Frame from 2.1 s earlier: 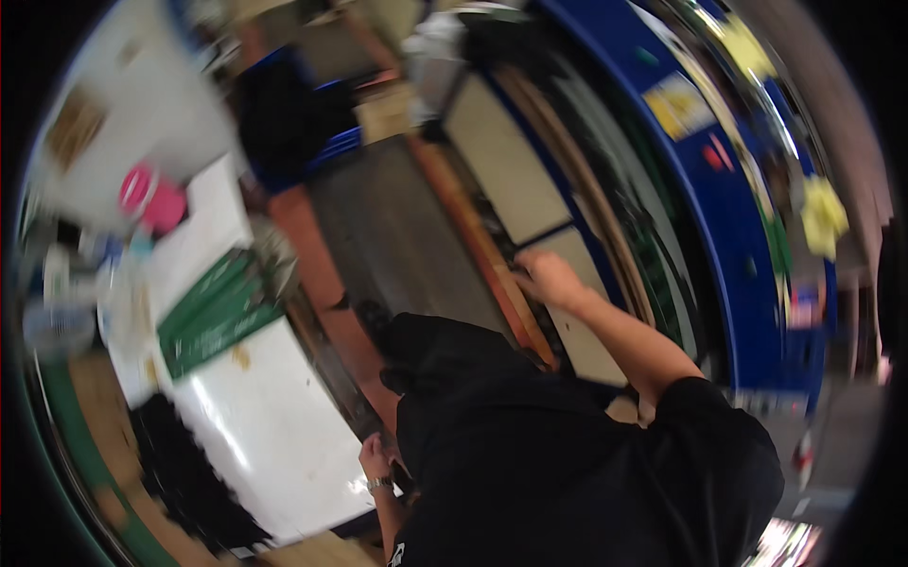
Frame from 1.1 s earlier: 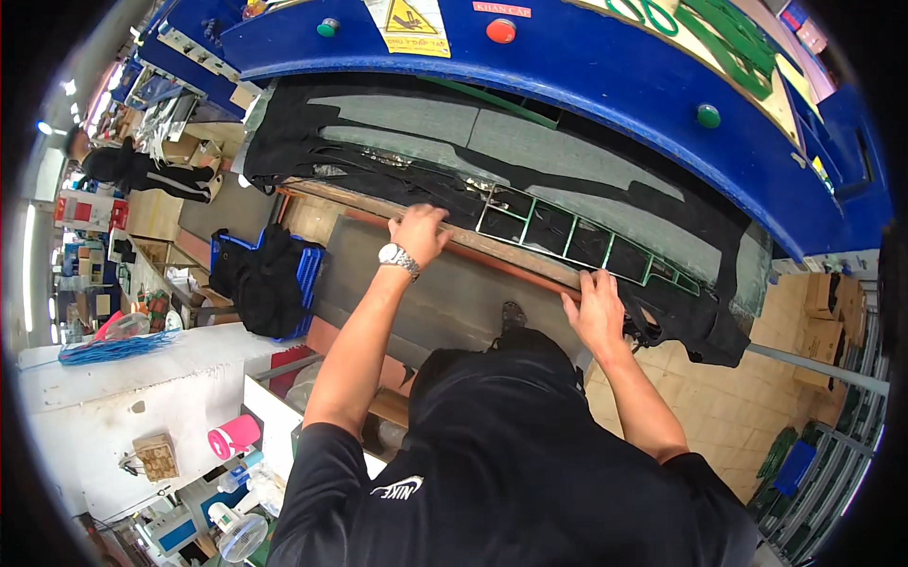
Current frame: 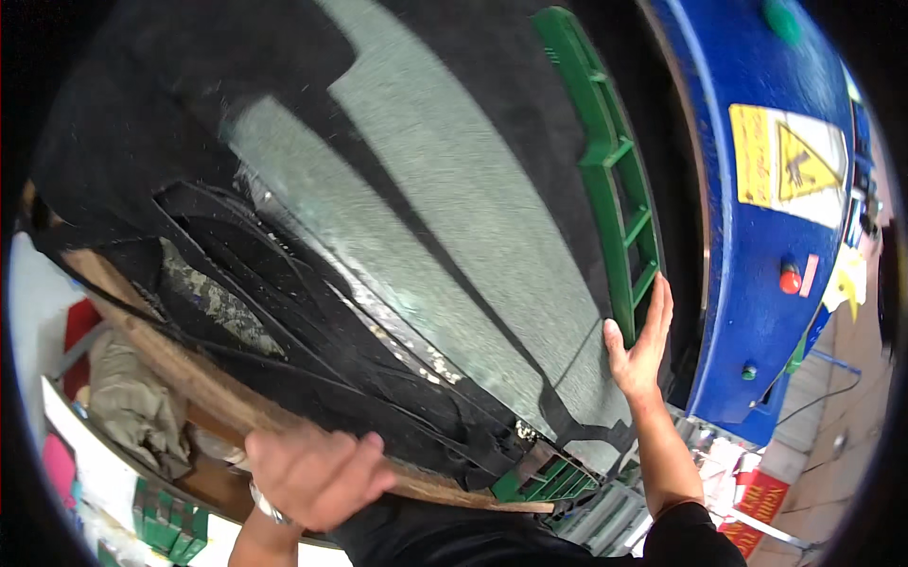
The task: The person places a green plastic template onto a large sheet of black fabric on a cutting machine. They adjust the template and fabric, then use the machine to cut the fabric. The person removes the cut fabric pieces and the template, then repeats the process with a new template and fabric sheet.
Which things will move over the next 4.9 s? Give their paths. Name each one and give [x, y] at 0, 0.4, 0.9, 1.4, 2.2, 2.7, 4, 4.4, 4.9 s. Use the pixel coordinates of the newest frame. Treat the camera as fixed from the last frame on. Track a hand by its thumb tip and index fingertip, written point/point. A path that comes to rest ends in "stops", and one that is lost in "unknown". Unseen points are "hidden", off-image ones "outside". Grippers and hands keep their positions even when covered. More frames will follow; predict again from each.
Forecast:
green ladder-shaped cutting template: [613, 191] [638, 171] [602, 181] [444, 337] [332, 348] [348, 364] stops
large black fabric sheet: [355, 184] [355, 184] [355, 184] [355, 184] [472, 188] [448, 135] [442, 129] [447, 162] [456, 226]
sliding cutting board with wooden edge: [270, 422] [268, 412] [354, 402] [297, 382] stops
left hand: [387, 470]/[370, 445] [410, 467]/[398, 456] [379, 443]/[368, 443] [186, 379]/[187, 379] unknown
right hand: [609, 325]/[661, 278] [629, 316]/[682, 270] [609, 305]/[669, 262] [507, 437]/[585, 368] [430, 460]/[485, 379] [630, 327]/[587, 328] [599, 327]/[593, 348] [571, 366]/[561, 387] [621, 402]/[620, 412]

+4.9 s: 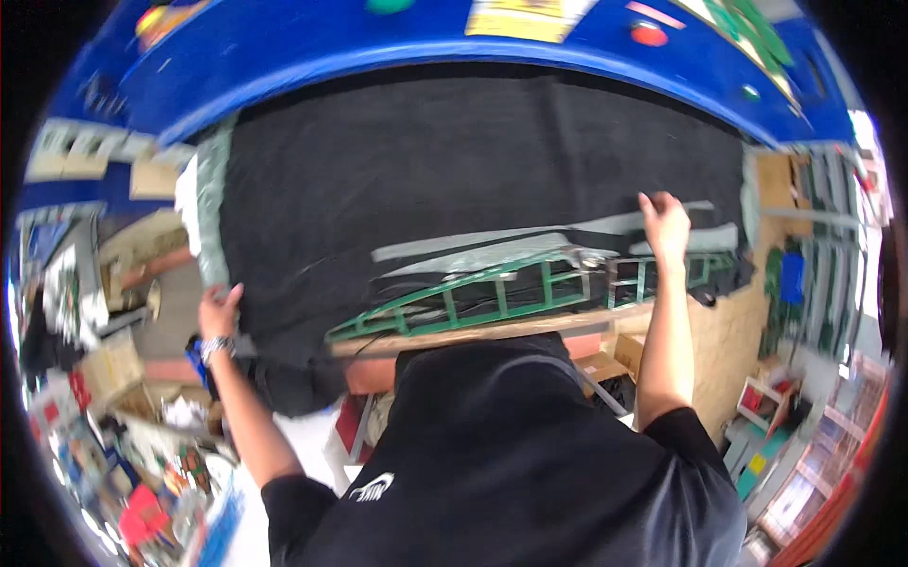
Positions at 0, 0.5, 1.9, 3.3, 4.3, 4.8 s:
green ladder-shaped cutting template: [472, 298] [472, 298] [472, 298] [498, 300] [399, 220] [405, 215]
large black fabric sheet: [475, 184] [608, 181] [562, 192] [412, 209] stops
left hand: [241, 289]/[223, 290] [395, 250]/[382, 232] [607, 234]/[604, 212] [361, 321]/[355, 311] [279, 268]/[265, 261] [279, 265]/[266, 261]
right hand: [641, 197]/[654, 201] [738, 204]/[741, 216] [743, 182]/[751, 192] [631, 324]/[603, 263] [518, 223]/[513, 167] [529, 221]/[528, 179]

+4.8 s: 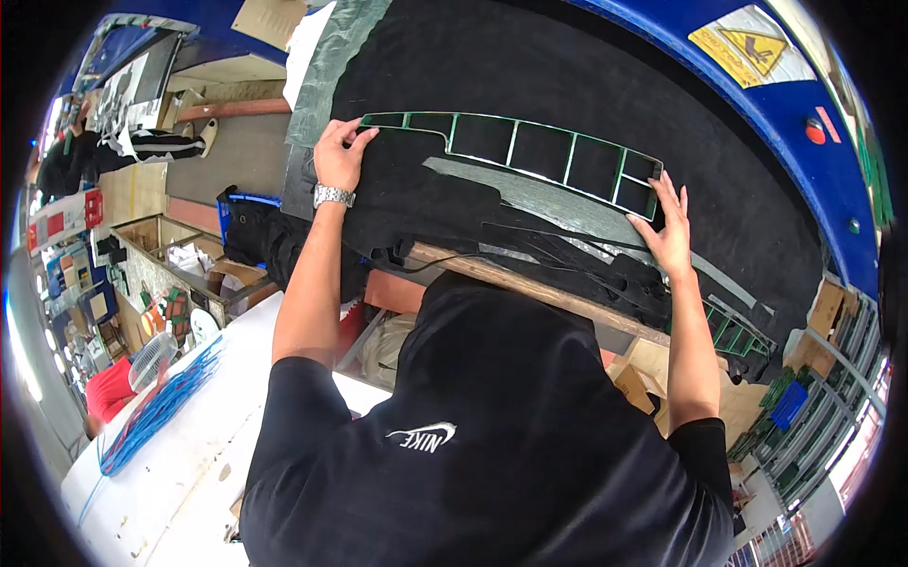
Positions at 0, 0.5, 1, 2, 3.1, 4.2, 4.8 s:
green ladder-shaped cutting template: [732, 335] [732, 335] [716, 328] [731, 370] [517, 93] [544, 102] [506, 98]
sliding cutting board with wooden edge: [546, 295] [546, 295] [546, 295] [546, 295] [546, 295] [546, 295] [582, 195]
left hand: [374, 132]/[362, 122] [369, 129]/[359, 121] [339, 146]/[327, 126] [377, 115]/[377, 107] [369, 100]/[375, 91] [354, 104]/[356, 95] [528, 188]/[535, 166]
right hand: [633, 217]/[651, 180] [629, 218]/[648, 181] [737, 309]/[742, 317] [717, 379]/[712, 379] [563, 133]/[561, 125] [681, 181]/[685, 175] outside

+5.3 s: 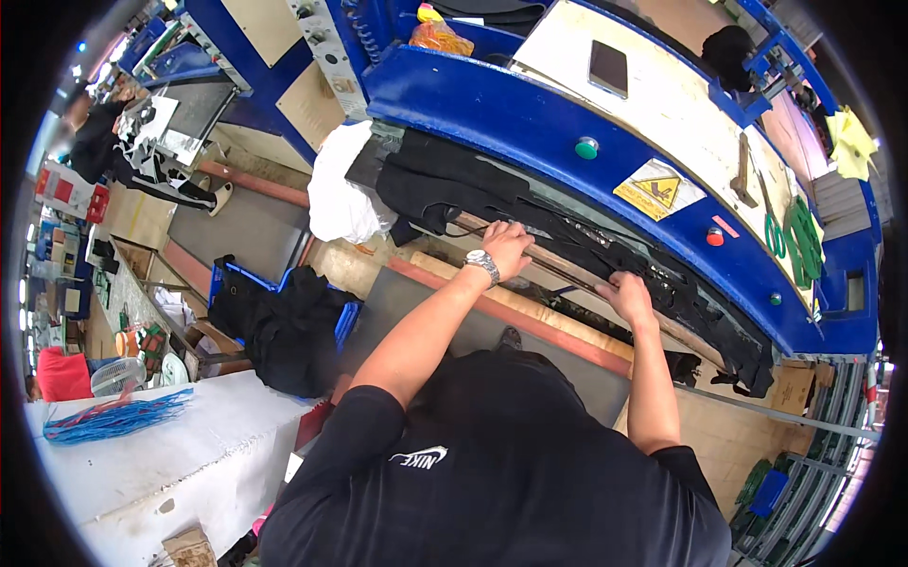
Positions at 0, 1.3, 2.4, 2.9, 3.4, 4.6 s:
green ladder-shaped cutting template: hidden [479, 265] [517, 373] [534, 382] [505, 371] [505, 371]
sliding cutting board with wooden edge: [567, 269] [424, 366] stops
long tapered black fabric piece: hidden hidden [499, 270] [482, 259] [409, 255] [313, 245]
left hand: [526, 261]/[530, 242] [406, 241]/[394, 222] [455, 286]/[443, 266] [452, 260]/[450, 253] [437, 298]/[446, 243] [332, 330]/[321, 318]
right hand: [599, 288]/[611, 283] [513, 300]/[520, 288] [545, 409]/[555, 410] [560, 418]/[565, 409] [491, 265]/[479, 243] [440, 176]/[456, 162]

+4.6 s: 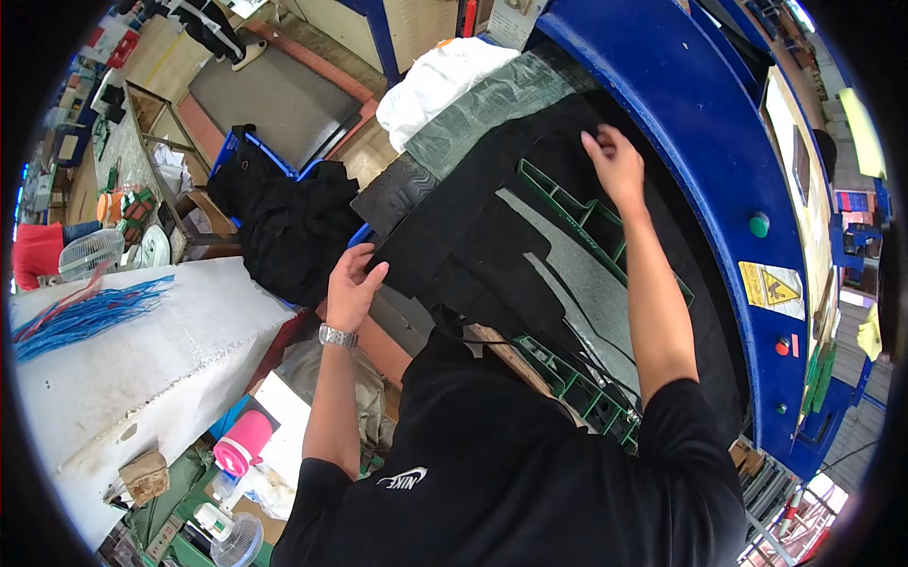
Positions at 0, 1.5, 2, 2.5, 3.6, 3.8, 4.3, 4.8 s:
green ladder-shaped cutting template: [596, 227] [654, 247] [654, 255] stops
long tapered black fabric piece: [475, 191] [720, 282] [720, 282] [720, 282] [422, 256] [367, 483] outside outside
long tapered black fabric piece: hidden hidden [623, 269] [485, 266] [514, 163] [529, 191] [571, 323] [605, 394]
left hand: [384, 265]/[372, 244] [512, 277]/[513, 205] [602, 326]/[604, 218] [436, 303]/[437, 290] [495, 219]/[491, 149] [509, 266]/[517, 208] [545, 355]/[583, 332] [557, 376]/[583, 344]
right hand: [584, 143]/[601, 134] [658, 287]/[680, 249] [619, 258]/[618, 247] [602, 162]/[600, 173] [577, 149]/[590, 130] [606, 233]/[632, 215] [613, 348]/[655, 323] [667, 502]/[729, 491]

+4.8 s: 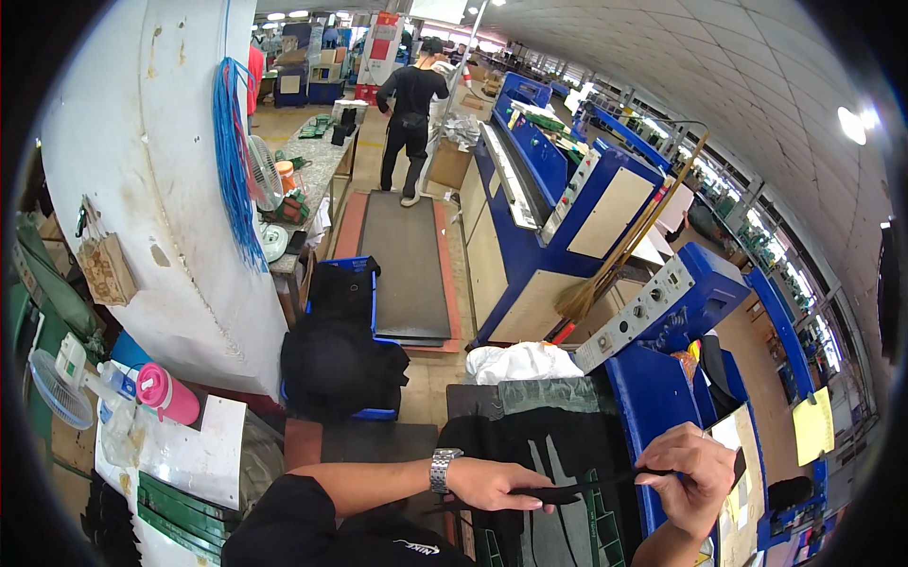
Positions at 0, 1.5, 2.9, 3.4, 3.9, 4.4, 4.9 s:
long tapered black fabric piece: [582, 489] outside outside [371, 545] outside outside outside
long tapered black fabric piece: [582, 489] outside outside [369, 534] outside outside outside
left hand: [537, 509]/[553, 509] outside outside outside outside outside outside

